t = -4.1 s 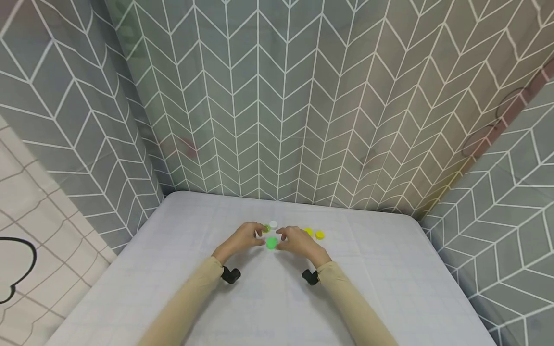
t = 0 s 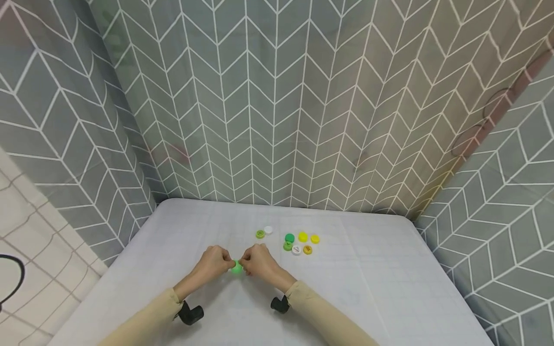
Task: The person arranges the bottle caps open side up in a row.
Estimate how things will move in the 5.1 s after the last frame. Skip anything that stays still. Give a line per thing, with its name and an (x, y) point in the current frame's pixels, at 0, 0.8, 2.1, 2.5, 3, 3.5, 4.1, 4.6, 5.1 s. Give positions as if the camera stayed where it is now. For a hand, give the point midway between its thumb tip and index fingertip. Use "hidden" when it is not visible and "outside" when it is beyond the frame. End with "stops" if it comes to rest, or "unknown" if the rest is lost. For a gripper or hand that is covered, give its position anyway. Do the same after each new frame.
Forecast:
left hand: (228, 270) (227, 277) (232, 273) (234, 266) (242, 245) (251, 229) (255, 226) (256, 233) (256, 237)
right hand: (237, 265) (237, 274) (238, 272) (241, 267) (256, 246) (269, 230) (268, 229) (262, 233) (258, 237)

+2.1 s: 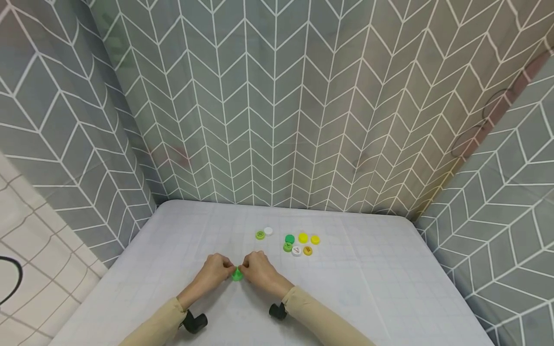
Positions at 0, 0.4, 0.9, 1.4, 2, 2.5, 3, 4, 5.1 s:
left hand: (232, 274) (234, 268) (242, 246) (250, 230) (255, 228) (255, 234) (255, 238) stops
right hand: (238, 274) (241, 268) (256, 248) (268, 231) (268, 230) (262, 234) (258, 239) stops

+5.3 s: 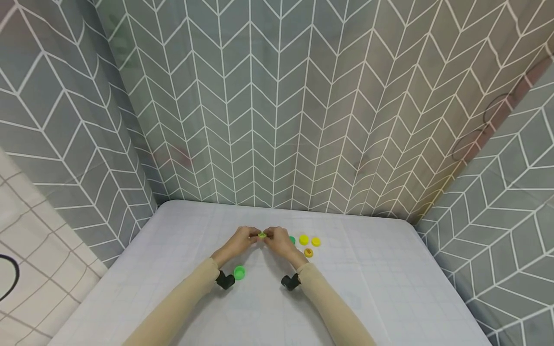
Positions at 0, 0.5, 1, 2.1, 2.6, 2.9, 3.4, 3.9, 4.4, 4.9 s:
olive green bottle cap: (261, 235) (260, 231) (257, 235) (262, 260) (258, 271) stops
left hand: (258, 238) (256, 234) (253, 235) (257, 258) (254, 269) (253, 272) (252, 274) (252, 272) (257, 263) (263, 250)
right hand: (260, 238) (257, 233) (256, 236) (263, 258) (261, 270) (261, 272) (258, 274) (256, 272) (259, 265) (270, 249)

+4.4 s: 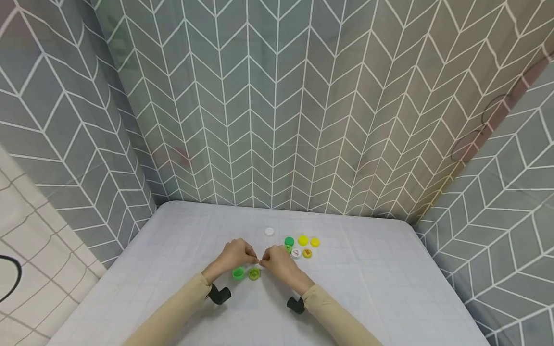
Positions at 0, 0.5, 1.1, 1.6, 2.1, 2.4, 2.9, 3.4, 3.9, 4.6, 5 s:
left hand: (255, 264) (261, 251) (265, 234) (266, 232) (265, 236) (267, 236) (267, 237) (267, 238) (268, 240) stops
right hand: (258, 266) (269, 249) (272, 234) (273, 232) (272, 236) (272, 239) (271, 237) (271, 237) stops

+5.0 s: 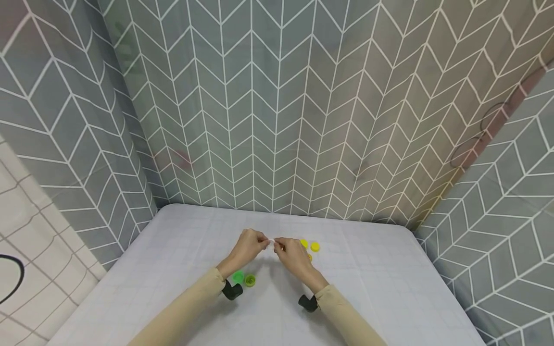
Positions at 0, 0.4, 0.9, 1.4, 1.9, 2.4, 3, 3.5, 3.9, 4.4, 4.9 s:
plain white bottle cap: (272, 243) (272, 250) (272, 263) (267, 277) stops
left hand: (267, 246) (267, 251) (267, 263) (263, 275) (263, 279) (263, 280) (268, 269) (281, 255) (283, 249) (287, 254) (287, 256)
right hand: (271, 245) (272, 249) (273, 263) (270, 276) (269, 278) (269, 280) (270, 272) (281, 260) (289, 252) (290, 252) (287, 257)

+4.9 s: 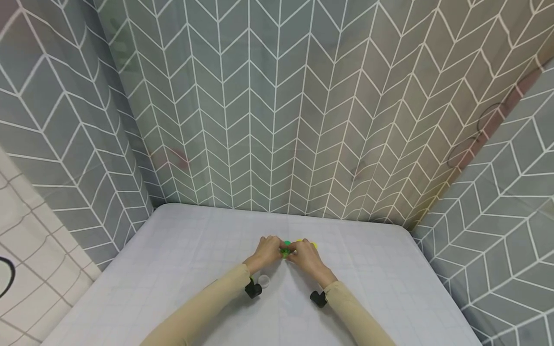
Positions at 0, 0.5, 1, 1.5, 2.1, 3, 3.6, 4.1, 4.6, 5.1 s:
lime green bottle cap: (286, 254) (285, 254) (285, 255) (285, 253) (283, 248) (282, 249) (283, 259) (283, 271) (281, 279) (281, 283)
left hand: (284, 255) (281, 259) (282, 259) (283, 258) (282, 253) (280, 250) (278, 259) (278, 271) (277, 278) (277, 282)
right hand: (284, 257) (284, 257) (283, 258) (284, 257) (281, 252) (282, 249) (285, 261) (284, 271) (283, 279) (285, 283)

